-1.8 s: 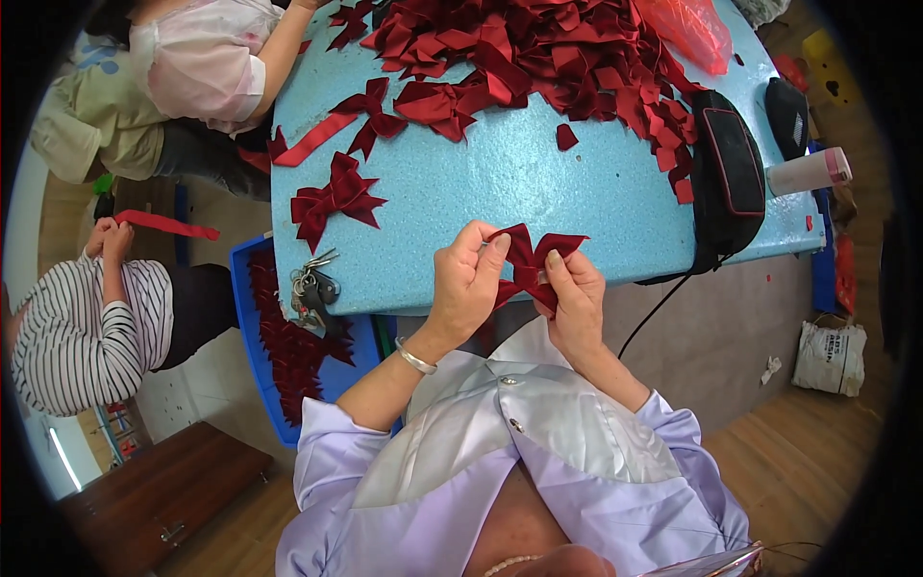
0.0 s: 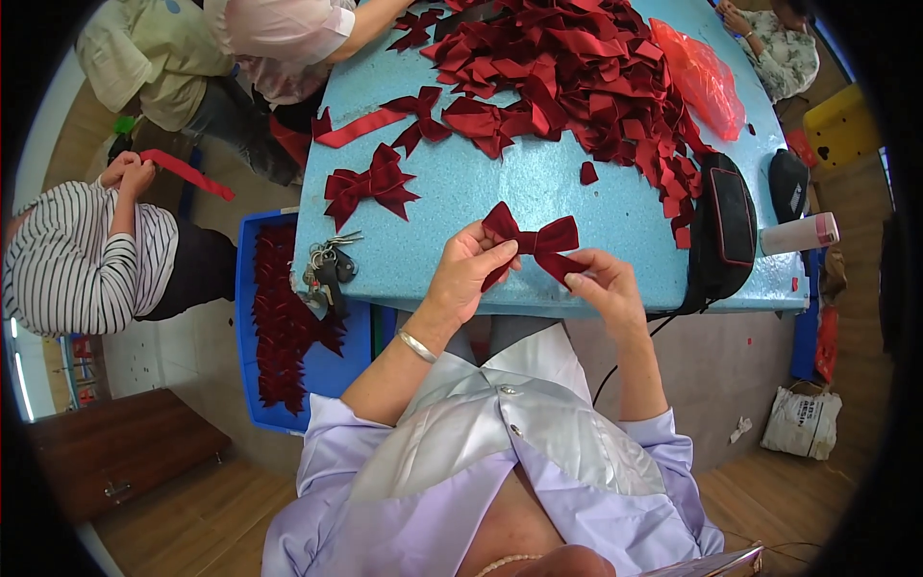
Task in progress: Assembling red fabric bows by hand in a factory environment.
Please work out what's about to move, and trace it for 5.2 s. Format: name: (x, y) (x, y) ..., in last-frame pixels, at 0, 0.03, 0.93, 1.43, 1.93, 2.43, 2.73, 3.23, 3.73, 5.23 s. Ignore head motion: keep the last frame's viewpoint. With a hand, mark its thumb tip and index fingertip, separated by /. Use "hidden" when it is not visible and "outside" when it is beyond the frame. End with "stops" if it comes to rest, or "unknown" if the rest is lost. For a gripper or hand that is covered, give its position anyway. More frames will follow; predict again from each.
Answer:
dark red velvet bow: (528, 244) (528, 244) (538, 261) (538, 271) (537, 283) (529, 279) (525, 285) (521, 294) (533, 300) (525, 266)
left hand: (514, 245)/(512, 238) (514, 245)/(512, 239) (529, 259)/(529, 242) (536, 266)/(541, 247) (539, 279)/(545, 259) (528, 285)/(529, 271) (528, 282)/(528, 280) (519, 276)/(521, 269) (520, 281)/(529, 279) (534, 291)/(534, 266)
right hand: (565, 275)/(564, 264) (566, 272)/(565, 261) (555, 239)/(550, 226) (540, 247)/(545, 251) (541, 261)/(547, 266) (544, 256)/(557, 273) (541, 260)/(555, 273) (564, 249)/(564, 246) (538, 271)/(532, 260) (534, 234)/(533, 223)

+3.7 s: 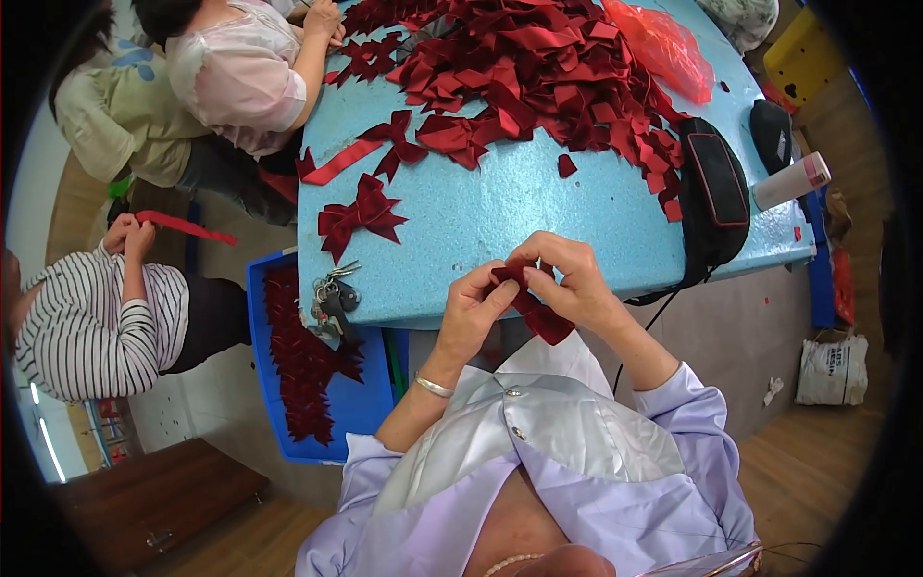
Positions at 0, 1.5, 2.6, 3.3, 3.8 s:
dark red velvet bow: (529, 300) (520, 268) (522, 268) (516, 260) (525, 262)
left hand: (514, 284)/(522, 280) (533, 291)/(529, 267) (533, 291)/(530, 272) (530, 287)/(527, 267) (512, 268)/(507, 242)
right hand: (529, 271)/(521, 262) (524, 235)/(521, 225) (519, 242)/(522, 231) (525, 241)/(525, 233) (525, 238)/(520, 232)

